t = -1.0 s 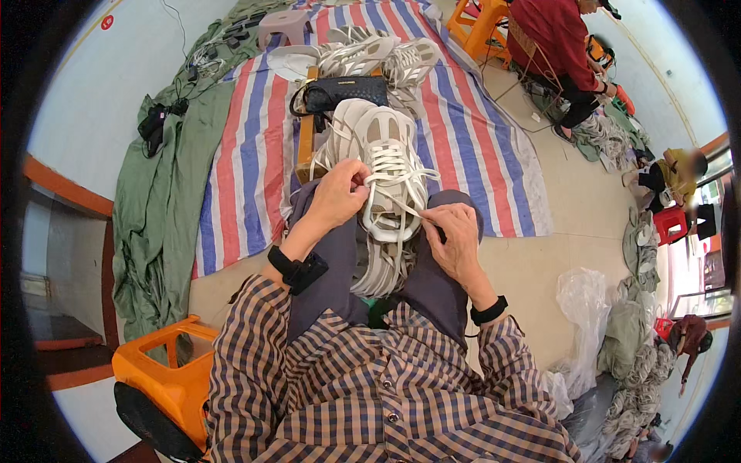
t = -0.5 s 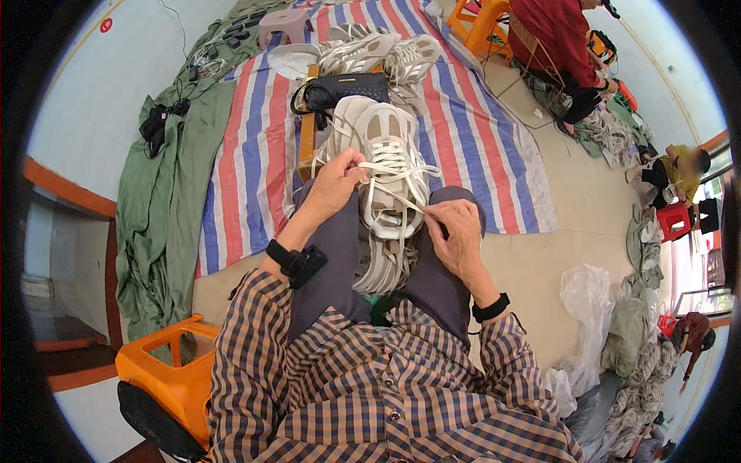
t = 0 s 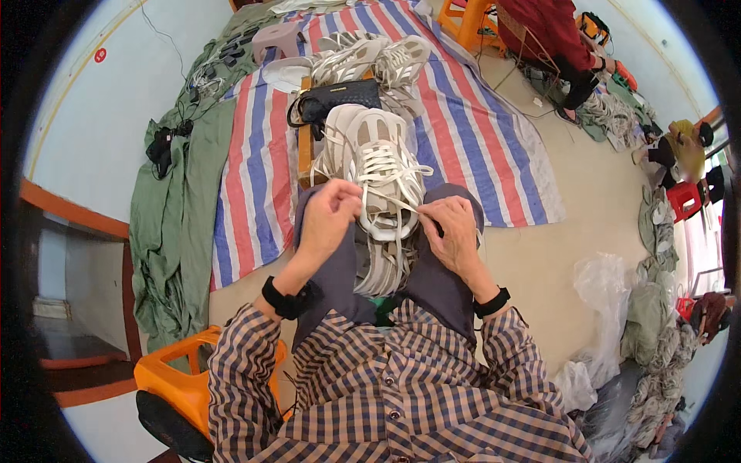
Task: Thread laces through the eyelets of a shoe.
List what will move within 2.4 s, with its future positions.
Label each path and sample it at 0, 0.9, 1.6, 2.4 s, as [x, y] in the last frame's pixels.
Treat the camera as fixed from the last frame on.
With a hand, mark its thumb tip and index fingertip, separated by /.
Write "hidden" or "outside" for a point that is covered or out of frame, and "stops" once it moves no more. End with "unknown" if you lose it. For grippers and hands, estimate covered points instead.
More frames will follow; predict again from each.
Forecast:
white shoelace: [387, 198] [403, 220] [374, 236] [395, 230]
left hand: [355, 201]/[356, 188] [398, 226]/[403, 229] [376, 232]/[376, 231] [357, 211]/[360, 224]
right hand: [426, 217]/[424, 209] [425, 219]/[424, 212] [401, 311]/[395, 303] [477, 269]/[471, 261]

